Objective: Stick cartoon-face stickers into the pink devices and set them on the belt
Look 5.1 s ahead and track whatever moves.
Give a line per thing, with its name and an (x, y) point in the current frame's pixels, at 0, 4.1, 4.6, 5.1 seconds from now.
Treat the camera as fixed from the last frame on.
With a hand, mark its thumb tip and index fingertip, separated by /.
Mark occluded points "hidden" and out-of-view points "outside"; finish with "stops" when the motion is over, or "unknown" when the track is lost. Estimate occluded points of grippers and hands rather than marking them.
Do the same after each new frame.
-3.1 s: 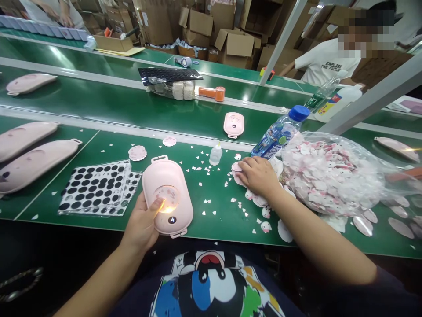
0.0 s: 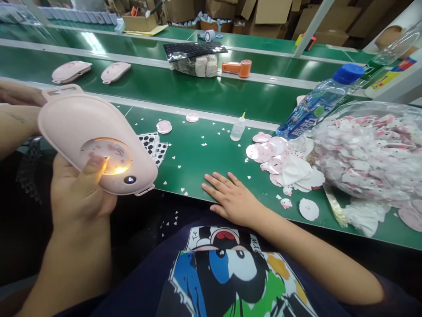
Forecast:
pink oval device with glowing light: (97, 144) (218, 161) (199, 158) (195, 157)
white cartoon-face sticker: hidden (285, 188) (244, 186) (243, 184)
left hand: (112, 154)/(95, 145) (211, 155)/(210, 151) (195, 156)/(191, 151) (191, 155)/(190, 149)
right hand: (209, 208)/(201, 188) (288, 189)/(284, 182) (240, 190)/(241, 183) (242, 188)/(239, 183)

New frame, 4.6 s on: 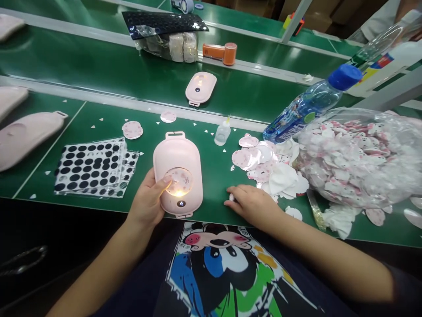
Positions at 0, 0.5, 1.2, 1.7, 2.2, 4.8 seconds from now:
white cartoon-face sticker: (231, 197) (230, 196) (237, 197) (236, 190) (227, 184) (226, 184)
left hand: (172, 175)/(168, 165) (168, 174)/(166, 164) (165, 173)/(165, 164) stops
right hand: (227, 203)/(228, 193) (230, 201)/(226, 195) (241, 183)/(238, 174) (237, 190)/(234, 190) (234, 186)/(231, 184) (352, 148)/(345, 149)

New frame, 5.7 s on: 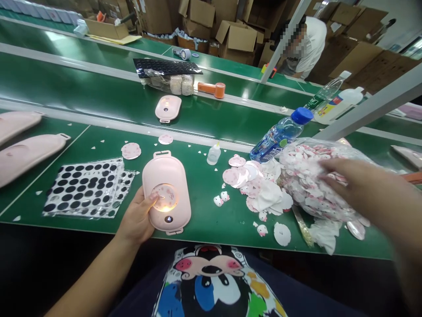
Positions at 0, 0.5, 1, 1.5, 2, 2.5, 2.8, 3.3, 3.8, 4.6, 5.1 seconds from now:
pink oval device with glowing light: (166, 193) (166, 191) (166, 190) (167, 190) (168, 193) (177, 204) (188, 206) (193, 213) (199, 216) (199, 221) (202, 223)
small clear glue bottle with yellow tip: (214, 154) (214, 154) (214, 154) (214, 154) (214, 154) (224, 186) (237, 230) (238, 239) (240, 244) (242, 253) (244, 257)
white cartoon-face sticker: hidden (236, 210) (233, 202) (230, 203) (226, 210) stops
left hand: (160, 191)/(157, 183) (161, 190)/(160, 182) (160, 189)/(160, 183) (161, 189)/(160, 182) (163, 190)/(161, 183) (168, 209)/(167, 193) (184, 222)/(183, 198) (191, 239)/(189, 206) (189, 245)/(188, 209) (202, 248)/(198, 216) (205, 250)/(201, 219)

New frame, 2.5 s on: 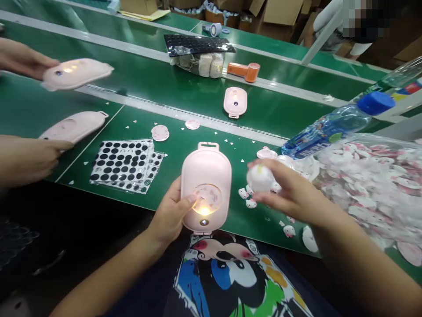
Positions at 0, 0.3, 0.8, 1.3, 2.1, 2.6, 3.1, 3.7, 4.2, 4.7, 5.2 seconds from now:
pink oval device with glowing light: (206, 189) (218, 192) (226, 201) (231, 205) (237, 210) (241, 213) (188, 177) (191, 184) (191, 189) (201, 192) (220, 205)
small clear glue bottle with yellow tip: (260, 178) (273, 226) (275, 236) (279, 242) (286, 252) (290, 257) (261, 168) (239, 158) stops
white cartoon-face sticker: (250, 189) (250, 189) (250, 189) (250, 189) (250, 189) (250, 189) (250, 189) (250, 188) (252, 189) (262, 207) (245, 219)
left hand: (198, 192)/(195, 177) (214, 208)/(212, 184) (222, 226)/(223, 193) (218, 231)/(221, 196) (237, 238)/(238, 205) (241, 241)/(244, 210) (187, 182)/(180, 167) (188, 190)/(183, 175) (188, 194)/(183, 180) (199, 199)/(191, 183) (213, 209)/(210, 190)
right hand: (250, 191)/(245, 169) (274, 234)/(260, 213) (283, 244)/(267, 221) (286, 247)/(269, 224) (291, 255)/(276, 234) (296, 256)/(278, 238) (247, 174)/(247, 160) (254, 190)/(248, 190) (253, 194)/(252, 190) (263, 207)/(255, 192) (249, 222)/(250, 201)

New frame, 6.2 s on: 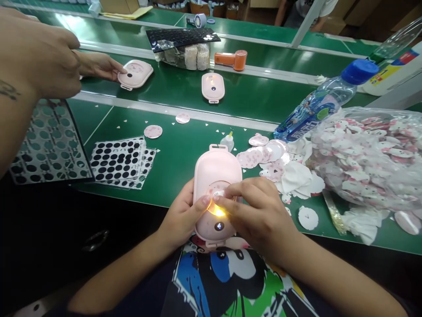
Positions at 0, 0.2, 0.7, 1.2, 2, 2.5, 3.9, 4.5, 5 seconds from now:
pink oval device with glowing light: (217, 195) (218, 197) (217, 202) (218, 201) (214, 205) (215, 206) (221, 202) (225, 193) (222, 190)
white cartoon-face sticker: (218, 195) (219, 196) (218, 198) (218, 195) (214, 199) (214, 200) (219, 204) (221, 201) (222, 199)
left hand: (207, 195)/(210, 179) (210, 195)/(212, 180) (213, 197)/(214, 181) (217, 200)/(212, 175) (214, 204)/(216, 177) (214, 205)/(217, 179) (217, 205)/(214, 177) (221, 203)/(215, 176) (218, 200)/(210, 174)
right hand: (228, 206)/(216, 203) (230, 209)/(217, 205) (228, 205)/(218, 207) (231, 203)/(221, 200) (224, 205)/(217, 205) (222, 210)/(215, 204) (227, 208)/(225, 203) (227, 210)/(227, 198) (229, 212)/(260, 162)

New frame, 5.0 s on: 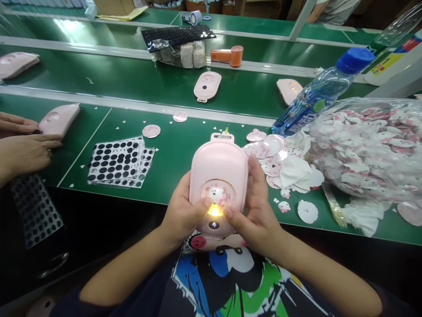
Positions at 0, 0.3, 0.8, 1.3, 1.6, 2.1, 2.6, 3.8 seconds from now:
left hand: (213, 196)/(207, 170) (213, 195)/(206, 171) (213, 195)/(205, 170) (214, 196)/(206, 172) (217, 197)/(209, 169) (214, 197)/(206, 169) (212, 200)/(207, 169) (221, 201)/(210, 177)
right hand: (226, 207)/(255, 157) (227, 202)/(249, 156) (228, 200)/(246, 155) (220, 193)/(236, 154) (219, 194)/(234, 156) (222, 198)/(239, 153) (229, 201)/(243, 154) (227, 200)/(253, 151)

